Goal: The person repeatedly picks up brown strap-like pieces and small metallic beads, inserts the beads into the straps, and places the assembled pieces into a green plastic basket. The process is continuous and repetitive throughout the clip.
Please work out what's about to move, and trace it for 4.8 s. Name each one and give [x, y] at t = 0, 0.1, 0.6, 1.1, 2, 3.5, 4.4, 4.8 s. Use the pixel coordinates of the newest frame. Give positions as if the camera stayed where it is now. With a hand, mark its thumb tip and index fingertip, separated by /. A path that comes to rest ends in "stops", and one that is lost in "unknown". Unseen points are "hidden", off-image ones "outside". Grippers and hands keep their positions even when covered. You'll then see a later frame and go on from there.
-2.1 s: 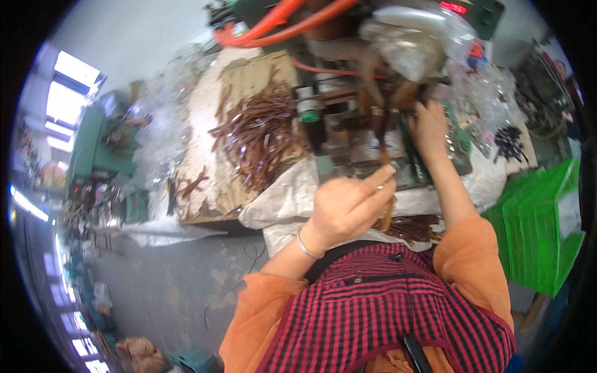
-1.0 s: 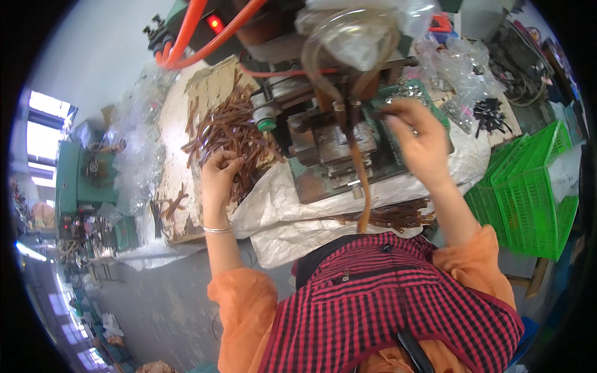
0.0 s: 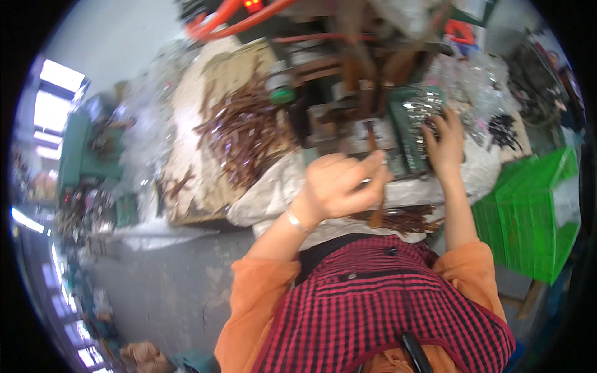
brown plastic strip: hidden hidden hidden hidden [313, 136] [380, 174] [380, 174] hidden
left hand: [378, 177]/[381, 172] [382, 176]/[383, 173] [194, 179]/[191, 175] [234, 132]/[229, 128] [311, 158]/[299, 151] [246, 145]/[242, 142] [344, 177]/[335, 172] [379, 180]/[384, 173]
right hand: [427, 127]/[433, 117] [429, 125]/[433, 121] [434, 119]/[436, 113] [448, 138]/[448, 131] [376, 124]/[388, 94] [455, 145]/[455, 140] [374, 120]/[382, 96] [423, 129]/[427, 118]

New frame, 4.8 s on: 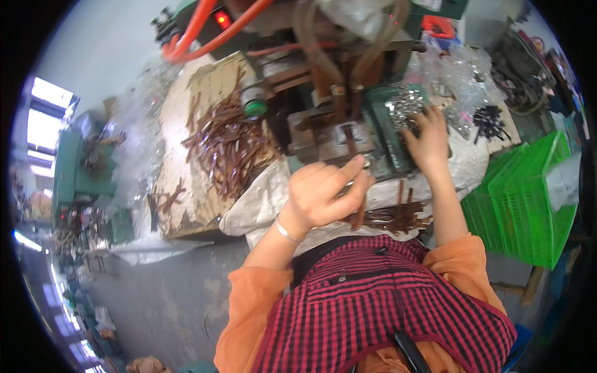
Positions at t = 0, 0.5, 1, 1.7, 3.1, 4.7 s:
brown plastic strip: hidden hidden hidden [244, 150] [367, 179] hidden
left hand: [362, 181]/[365, 175] [293, 216]/[293, 208] [248, 151]/[246, 147] [251, 143]/[256, 150] [251, 176]/[250, 168] [362, 190]/[359, 183]
right hand: [406, 127]/[410, 116] [435, 122]/[436, 118] [421, 118]/[420, 112] [357, 121]/[365, 97] [419, 116]/[421, 109] [379, 149]/[371, 109]

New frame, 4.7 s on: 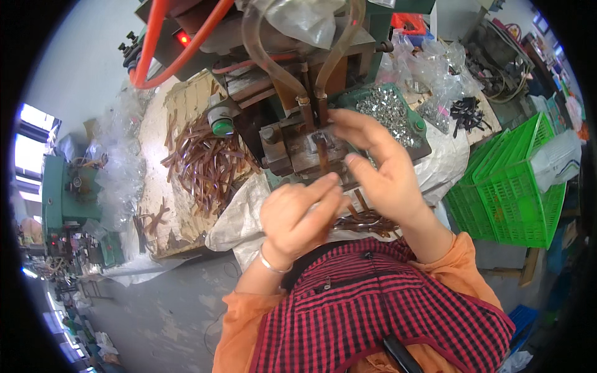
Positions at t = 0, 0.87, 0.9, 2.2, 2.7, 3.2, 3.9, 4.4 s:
brown plastic strip: [326, 173] [335, 185] [335, 185] [335, 185] hidden hidden hidden hidden
brown plastic strip: hidden hidden hidden [196, 140] [334, 182] stops
left hand: [339, 197]/[335, 191] [168, 215]/[162, 212] [170, 205]/[165, 201] [186, 141]/[187, 137] [333, 186]/[338, 183] [312, 201]/[313, 192] [218, 146]/[214, 143] [222, 159]/[222, 158]
right hand: [353, 155]/[342, 115] [393, 121]/[395, 115] [393, 120]/[395, 114] [322, 131]/[332, 101] [392, 130]/[395, 121] [402, 116]/[399, 109] [420, 139]/[420, 132] [338, 123]/[340, 105]

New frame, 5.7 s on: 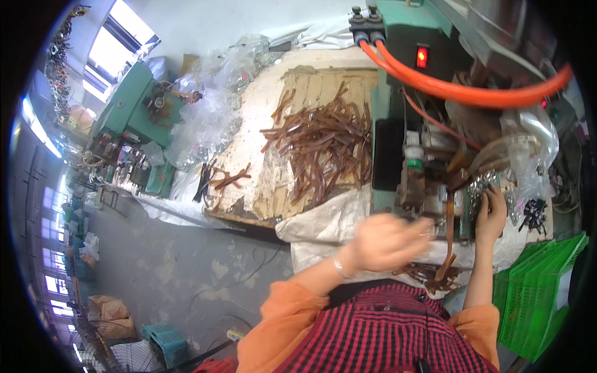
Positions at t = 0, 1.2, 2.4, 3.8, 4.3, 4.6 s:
brown plastic strip: hidden [323, 145] [439, 230] [432, 237] hidden hidden
brown plastic strip: hidden hidden hidden [334, 181] [445, 240] [448, 234]
left hand: [414, 225]/[417, 217] [332, 152]/[330, 151] [443, 239]/[448, 236] [337, 182]/[333, 179] [437, 242]/[445, 236] [443, 231]/[450, 230]
right hand: [486, 198]/[488, 193] [465, 190]/[466, 180] [467, 176]/[471, 173] [453, 186]/[458, 174] [458, 201]/[465, 174] [475, 198]/[480, 191]

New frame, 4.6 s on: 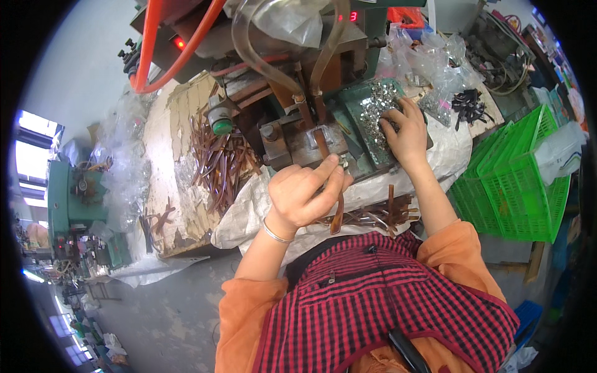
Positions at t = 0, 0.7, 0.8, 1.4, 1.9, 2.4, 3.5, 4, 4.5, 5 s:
brown plastic strip: hidden hidden hidden [195, 164] [235, 158] [335, 179] [337, 181] [337, 181] hidden hidden
left hand: [342, 175]/[341, 172] [191, 185]/[187, 182] [189, 169]/[187, 164] [195, 162]/[191, 155] [243, 170]/[235, 164] [337, 188]/[344, 184] [206, 153]/[201, 149] [204, 172]/[202, 165] [215, 166]/[216, 160] [233, 178]/[231, 168]
right hand: [382, 122]/[385, 114] [414, 106]/[408, 101] [395, 100]/[390, 96] [390, 131]/[387, 121] [323, 127]/[328, 99] [381, 122]/[384, 111] [396, 119]/[397, 114] [341, 120]/[341, 110] [322, 137]/[324, 100] [404, 143]/[412, 131]

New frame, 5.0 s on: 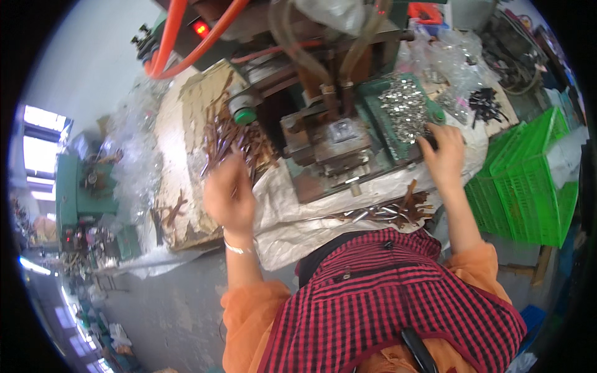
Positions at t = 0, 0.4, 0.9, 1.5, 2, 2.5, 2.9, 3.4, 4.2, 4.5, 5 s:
brown plastic strip: hidden hidden hidden hidden hidden [255, 149] [351, 160] [354, 172] [360, 177] stops
brown plastic strip: hidden hidden hidden hidden hidden hidden hidden hidden hidden [206, 144] [249, 158]
left hand: [250, 169]/[249, 159] [367, 185]/[369, 178] [294, 172]/[291, 162] [264, 95]/[256, 81] [249, 144]/[246, 134] [264, 181]/[258, 164] [360, 183]/[360, 174] [364, 191]/[366, 186] [216, 145]/[220, 138] [212, 148]/[209, 144] [253, 162]/[249, 157]
right hand: [423, 139]/[431, 127] [413, 107]/[417, 106] [412, 103]/[414, 100] [419, 119]/[422, 112] [368, 116]/[369, 101] [350, 127]/[355, 92] [409, 118]/[413, 112] [391, 110]/[389, 103] [420, 114]/[419, 106] [426, 133]/[424, 126] [351, 116]/[350, 88]

